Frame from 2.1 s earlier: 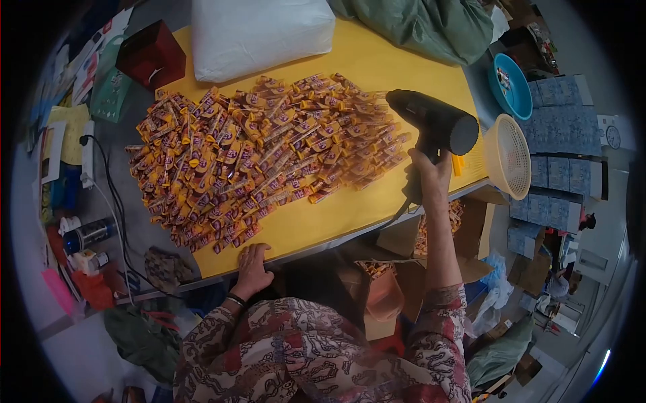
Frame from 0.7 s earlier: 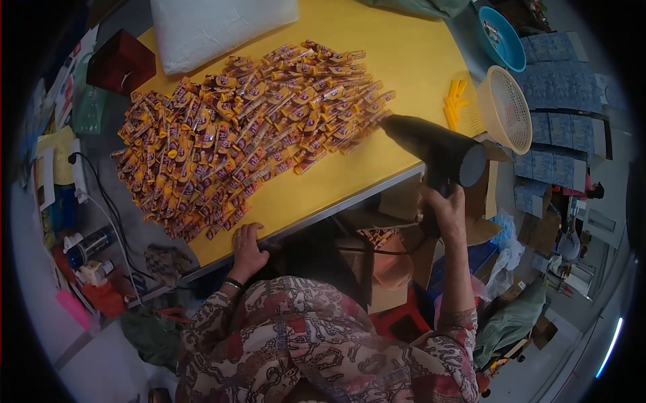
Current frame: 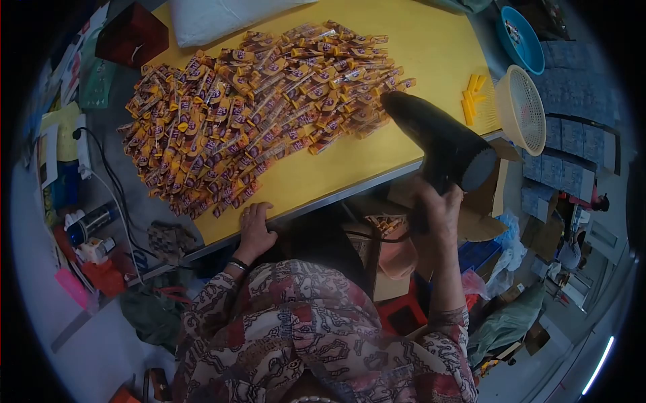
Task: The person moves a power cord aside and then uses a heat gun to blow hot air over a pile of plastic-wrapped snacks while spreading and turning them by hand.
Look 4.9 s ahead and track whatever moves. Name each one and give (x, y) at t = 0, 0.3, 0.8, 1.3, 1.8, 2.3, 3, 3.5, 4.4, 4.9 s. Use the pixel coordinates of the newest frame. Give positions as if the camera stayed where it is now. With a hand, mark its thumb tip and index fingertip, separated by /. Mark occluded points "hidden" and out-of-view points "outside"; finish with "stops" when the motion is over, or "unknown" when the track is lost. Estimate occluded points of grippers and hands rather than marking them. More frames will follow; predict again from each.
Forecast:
black heat gun: (444, 140) (425, 132) (426, 119) (329, 145) (307, 184) (288, 159) (225, 156) (184, 153) (118, 134) (115, 169)
left hand: (269, 231)/(269, 207) (269, 231)/(268, 207) (269, 231)/(267, 207) (269, 232)/(264, 206) (248, 245)/(245, 226) (181, 242)/(164, 231) (160, 250)/(157, 244) (166, 247)/(160, 243) stops
right hand: (414, 186)/(420, 177) (403, 178)/(408, 167) (399, 168)/(402, 160) (338, 195)/(340, 172) (319, 231)/(319, 204) (290, 229)/(291, 198) (239, 213)/(241, 189) (201, 206)/(203, 180) (139, 174)/(141, 159) (137, 199)/(136, 185)

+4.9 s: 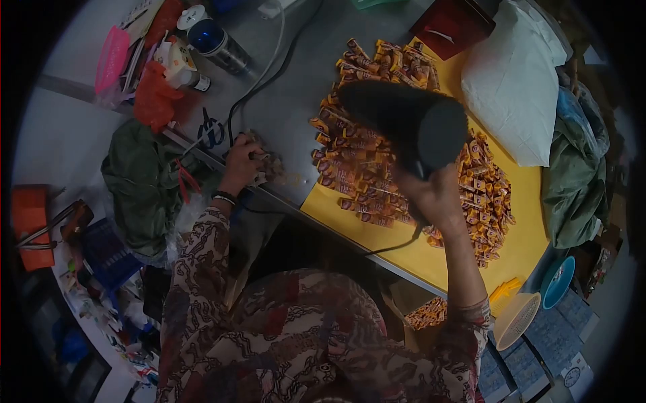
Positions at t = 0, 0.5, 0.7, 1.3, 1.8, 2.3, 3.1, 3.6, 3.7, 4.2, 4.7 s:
black heat gun: (408, 119) (384, 196) (436, 185) (400, 251) (398, 248) (416, 269) (456, 288) (463, 291) (442, 294) (454, 307) (482, 312)
right hand: (395, 170)/(402, 156) (386, 237)/(392, 214) (415, 232)/(420, 215) (396, 289)/(405, 265) (386, 288)/(400, 264) (396, 314)/(400, 301) (425, 309)/(434, 301) (434, 310)/(443, 301) (423, 316)/(437, 305) (429, 320)/(441, 317) (459, 316)/(459, 315)

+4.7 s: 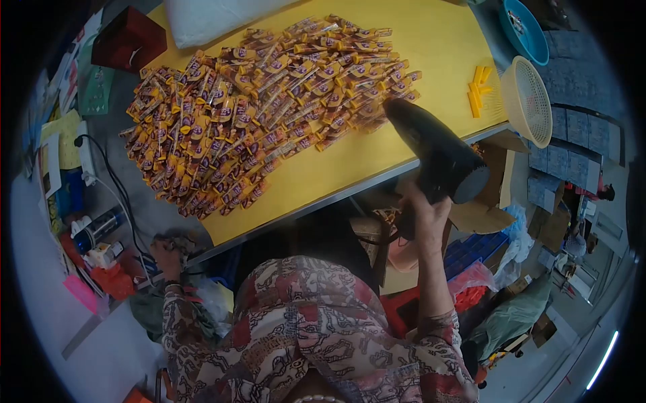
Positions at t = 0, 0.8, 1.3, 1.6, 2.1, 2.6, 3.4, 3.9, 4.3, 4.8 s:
black heat gun: (438, 151) (462, 112) (456, 141) (471, 143) (440, 119) (456, 94) (417, 35) (407, 41) (466, 89) (446, 146)
pile of orange wrapped snacks: (254, 111) (254, 111) (257, 104) (257, 103) (264, 102) (262, 110) (252, 113) (248, 116) (264, 112) (271, 106)
left hand: (171, 247)/(165, 245) (246, 165)/(227, 142) (366, 83)/(360, 43) (377, 84)/(374, 44) (342, 65)/(337, 42) (358, 105)/(349, 69) (321, 104)/(309, 76) (330, 94)/(316, 61) (360, 88)/(361, 61) (358, 94)/(353, 66)
right hand: (409, 187)/(412, 183) (430, 148)/(436, 139) (446, 172)/(456, 155) (448, 172)/(450, 165) (433, 151)/(440, 135) (437, 131)/(442, 117) (403, 71)/(401, 65) (402, 75)/(402, 67) (453, 119)/(455, 110) (446, 175)/(450, 156)

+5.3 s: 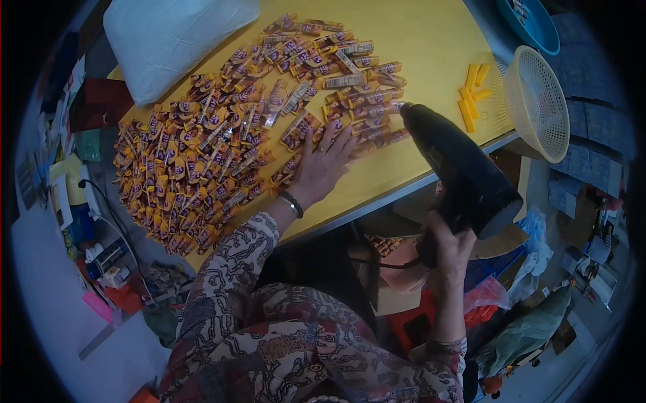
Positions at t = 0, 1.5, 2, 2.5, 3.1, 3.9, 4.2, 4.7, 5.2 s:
black heat gun: (464, 173) (332, 160) (340, 133) (299, 90) (327, 100) (349, 104) (370, 126) (348, 157) (319, 198)
pile of orange wrapped snacks: (247, 133) (225, 140) (223, 141) (217, 139) (223, 139) (216, 142) (215, 140) (222, 146) (211, 153)
left hand: (347, 171)/(353, 138) (251, 148)/(237, 124) (244, 138)/(228, 114) (211, 127)/(195, 106) (215, 110)/(210, 84) (261, 128)/(247, 101) (227, 127)/(214, 105) (250, 176)/(229, 151) (228, 190)/(217, 170)
right hand: (429, 217)/(434, 205) (330, 208)/(341, 176) (329, 193)/(337, 169) (285, 151)/(295, 126) (315, 167)/(323, 148) (329, 176)/(339, 151) (347, 195)/(360, 170) (338, 220)/(349, 193) (320, 253)/(325, 221)

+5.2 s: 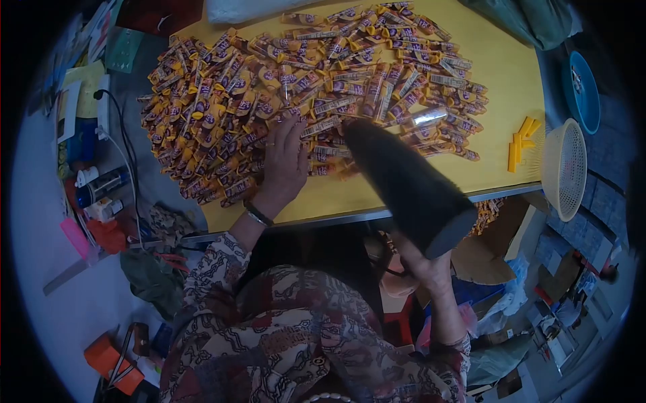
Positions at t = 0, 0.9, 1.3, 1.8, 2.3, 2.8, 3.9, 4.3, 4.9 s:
black heat gun: (412, 187) (478, 216) (400, 231) (402, 201) (396, 166) (383, 160) (370, 79) (340, 71) (277, 55)
pile of orange wrapped snacks: (298, 101) (312, 106) (301, 115) (292, 112) (288, 105) (285, 106) (281, 103) (268, 99) (258, 103)
left hand: (301, 146)/(300, 120) (330, 169)/(328, 134) (325, 178)/(322, 144) (270, 194)/(262, 171) (280, 193)/(281, 168) (277, 81)/(266, 54) (228, 73)/(206, 58) (239, 86)/(228, 66) (179, 95)/(158, 87)
right hand: (396, 239)/(410, 211) (438, 252)/(450, 236) (392, 267)/(403, 252) (371, 255)/(384, 230) (360, 227)/(375, 200) (374, 211)/(387, 184) (335, 144)/(351, 120) (318, 140)/(326, 122) (267, 126)/(275, 102)

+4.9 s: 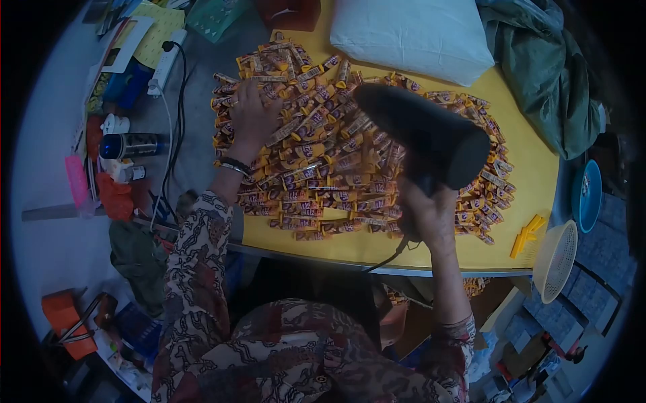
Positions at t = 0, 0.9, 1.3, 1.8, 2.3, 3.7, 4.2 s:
black heat gun: (426, 133) (378, 81) (318, 74) (336, 50) (306, 73) (334, 62) (295, 32)
pile of orange wrapped snacks: (351, 146) (343, 143) (332, 140) (337, 135) (329, 139) (323, 130) (317, 132)
left hand: (276, 98)/(257, 78) (263, 84)/(250, 68) (238, 69)/(230, 56) (259, 53)/(260, 35) (240, 64)/(239, 62) (239, 98)/(229, 79) (266, 108)/(263, 83)
right hand: (396, 186)/(405, 168) (360, 133)/(371, 115) (314, 117)/(325, 102) (314, 102)/(323, 91) (297, 118)/(306, 101) (311, 113)/(322, 95) (282, 81)/(295, 75)

